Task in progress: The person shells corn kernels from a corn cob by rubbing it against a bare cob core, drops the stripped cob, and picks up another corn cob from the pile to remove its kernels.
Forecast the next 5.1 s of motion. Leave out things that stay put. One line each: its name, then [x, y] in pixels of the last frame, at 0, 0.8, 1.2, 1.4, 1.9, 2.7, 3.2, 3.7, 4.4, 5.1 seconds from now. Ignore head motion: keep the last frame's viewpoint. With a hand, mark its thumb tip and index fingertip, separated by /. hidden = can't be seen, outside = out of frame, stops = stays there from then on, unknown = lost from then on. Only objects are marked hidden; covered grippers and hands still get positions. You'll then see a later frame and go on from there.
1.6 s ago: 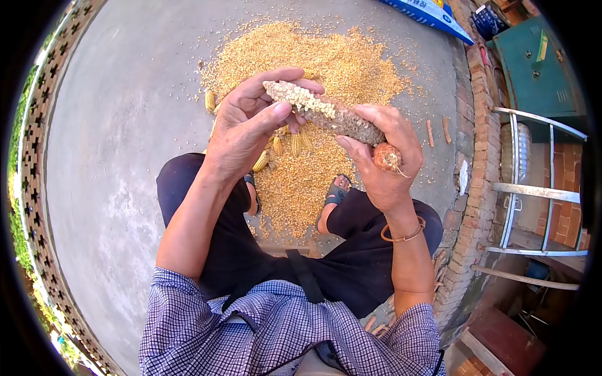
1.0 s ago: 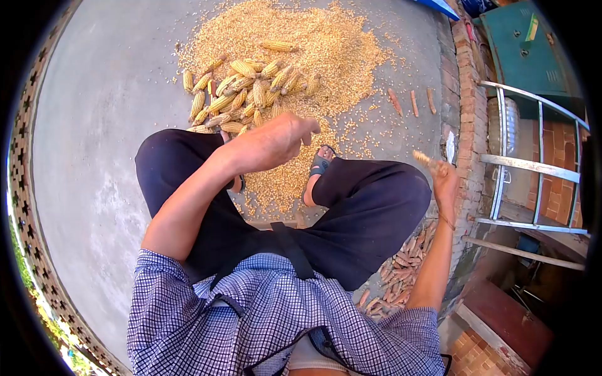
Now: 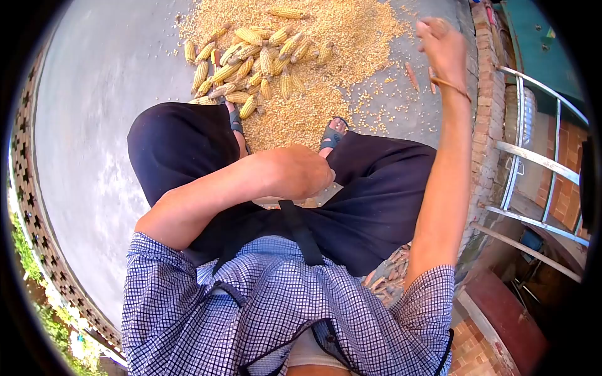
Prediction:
reddish bare cob core: [434, 75] hidden hidden hidden [295, 117] [333, 25] [390, 41] [383, 38] stops
yellow ear of corn: [298, 83] [298, 83] [298, 83] [298, 82] [285, 81] outside [309, 7] [296, 20] [297, 27] [330, 40]
left hand: [312, 192]/[309, 179] [299, 170]/[306, 154] [299, 160]/[305, 140] [297, 158]/[305, 135] [292, 153]/[300, 131] outside outside/[342, 1] outside/[331, 12] [266, 4]/[329, 30] [301, 18]/[339, 36]
right hand: [419, 24]/[420, 30] [293, 89]/[301, 87] [295, 87]/[302, 90] [296, 90]/[302, 93] [280, 90]/[288, 89] [270, 37]/outside [373, 1]/[363, 2] outside outside [356, 7]/[346, 10]

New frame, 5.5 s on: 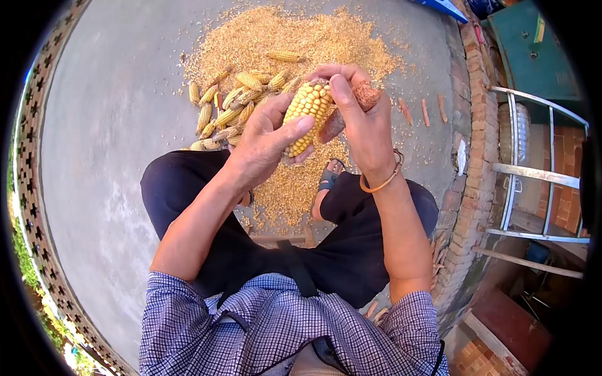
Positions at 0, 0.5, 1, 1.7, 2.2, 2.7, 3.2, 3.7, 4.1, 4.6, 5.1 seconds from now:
reddish bare cob core: [351, 111] [347, 112] [321, 108] [327, 110] [353, 111] [333, 100] [326, 112] [344, 117] [330, 103] [354, 113] [358, 117]
yellow ear of corn: [307, 116] [298, 116] [306, 139] [302, 136] [307, 115] [311, 130] [306, 139] [306, 118] [307, 130] [309, 116] [322, 122]
left hand: [314, 113]/[321, 100] [318, 138]/[307, 105] [314, 151]/[308, 128] [310, 146]/[302, 119] [322, 140]/[317, 120] [316, 148]/[310, 121] [314, 145]/[307, 123] [317, 139]/[311, 122] [312, 142]/[302, 126] [323, 146]/[321, 121] [330, 148]/[327, 119]
right hand: [335, 78]/[319, 77] [305, 99]/[311, 84] [304, 94]/[320, 107] [306, 93]/[317, 103] [330, 80]/[323, 80] [308, 90]/[322, 104] [302, 98]/[314, 99] [313, 91]/[311, 88] [310, 96]/[318, 103] [314, 97]/[316, 86] [338, 73]/[329, 85]

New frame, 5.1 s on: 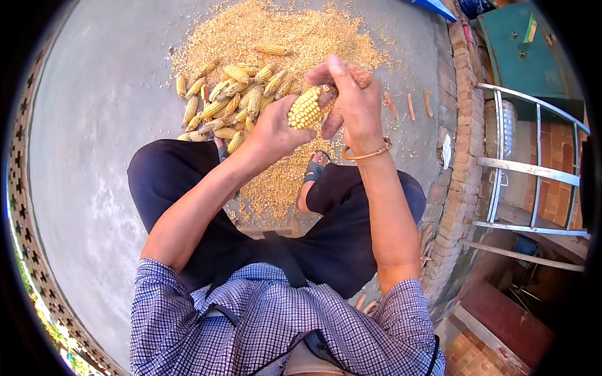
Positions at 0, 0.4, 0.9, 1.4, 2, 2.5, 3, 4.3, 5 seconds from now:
reddish bare cob core: [345, 102] [302, 100] [330, 104] [332, 94] [330, 78] [335, 106] [319, 84] [331, 96] [331, 93]
yellow ear of corn: [309, 107] [306, 104] [302, 101] [303, 101] [301, 106] [295, 98] hidden [298, 104] [300, 107]
left hand: [317, 132]/[314, 105] [310, 128]/[306, 112] [314, 124]/[308, 98] [317, 124]/[310, 97] [309, 128]/[304, 104] [280, 76]/[306, 104] [308, 105]/[305, 108] [289, 80]/[312, 79] [292, 83]/[312, 84]
right hand: [326, 59]/[318, 71] [286, 92]/[300, 96] [309, 69]/[303, 76] [310, 60]/[306, 69] [307, 65]/[306, 73] [316, 63]/[309, 61] [296, 76]/[308, 92] [307, 65]/[308, 61] [311, 60]/[302, 66]

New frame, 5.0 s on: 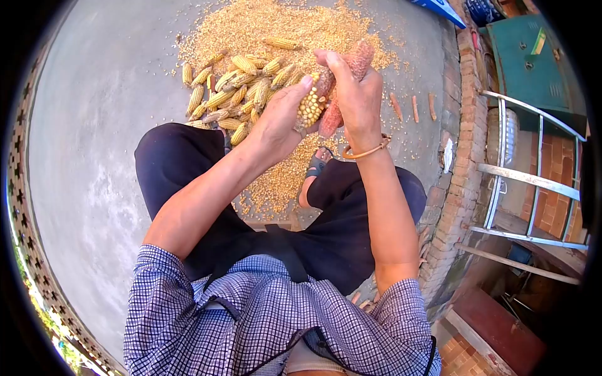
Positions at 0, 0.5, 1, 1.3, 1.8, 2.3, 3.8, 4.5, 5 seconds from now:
reddish bare cob core: [345, 88] [337, 76] [321, 69] [343, 86] [339, 72] [339, 70] [330, 74] [329, 85] [341, 84]
yellow ear of corn: [313, 101] [311, 103] [301, 117] [307, 89] [311, 101] hidden hidden [305, 104] [300, 96]
left hand: [306, 76]/[326, 79] [308, 80]/[326, 80] [305, 85]/[320, 87] [300, 69]/[320, 71] [308, 79]/[328, 85] [310, 81]/[326, 86] [305, 72]/[321, 71] [300, 71]/[316, 75] [302, 75]/[314, 93]
right hand: [329, 54]/[317, 60] [317, 60]/[320, 70] [303, 65]/[319, 69] [328, 50]/[321, 57] [325, 51]/[325, 58] [324, 56]/[326, 65] [310, 56]/[317, 65] [309, 57]/[315, 69] [318, 62]/[316, 70]

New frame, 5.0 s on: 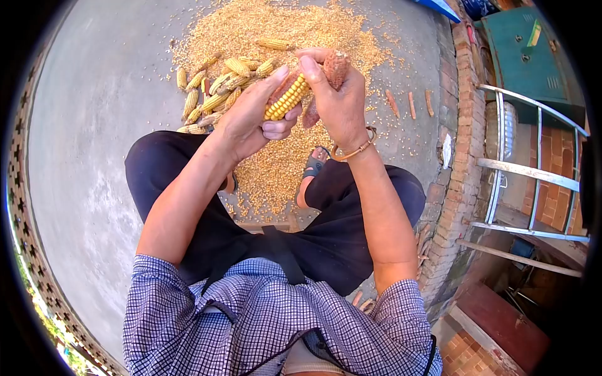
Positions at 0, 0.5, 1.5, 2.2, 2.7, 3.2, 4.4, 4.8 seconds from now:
reddish bare cob core: [328, 82] [309, 85] [342, 91] [311, 78] [297, 91] [328, 92] [321, 100] [308, 104]
yellow ear of corn: [287, 96] [293, 119] [309, 112] [297, 125] [301, 121] [305, 118] [305, 129] [289, 114]
left hand: [288, 75]/[302, 92] [304, 137]/[309, 107] [315, 133]/[313, 117] [301, 132]/[298, 120] [303, 131]/[309, 120] [311, 130]/[312, 94] [294, 140]/[309, 114] [301, 122]/[304, 100]
right hand: [303, 61]/[303, 69] [297, 77]/[310, 87] [318, 67]/[314, 83] [291, 76]/[306, 90] [279, 89]/[297, 94] [306, 59]/[304, 75] [303, 69]/[300, 86] [281, 80]/[285, 98]

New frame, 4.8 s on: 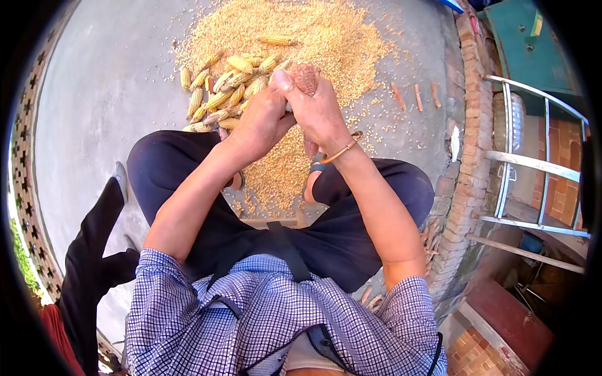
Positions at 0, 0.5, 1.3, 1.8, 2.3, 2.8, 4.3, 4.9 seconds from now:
reddish bare cob core: [307, 96] [306, 103] [326, 92] [306, 78] [338, 87] [336, 80] [342, 81] [323, 76]
yellow ear of corn: [288, 107] [290, 102] [294, 93] [289, 84] [283, 75] [279, 74] [300, 93] [300, 102]
left hand: [301, 115]/[303, 93] [294, 117]/[293, 104] [309, 107]/[304, 85] [297, 116]/[302, 100] [286, 76]/[282, 58] [279, 76]/[277, 64] [299, 115]/[297, 97] [293, 114]/[292, 94]
right hand: [278, 73]/[284, 92] [284, 70]/[284, 89] [306, 56]/[293, 67] [279, 69]/[288, 85] [325, 46]/[307, 60] [310, 56]/[303, 63] [318, 47]/[307, 61] [294, 57]/[301, 69]

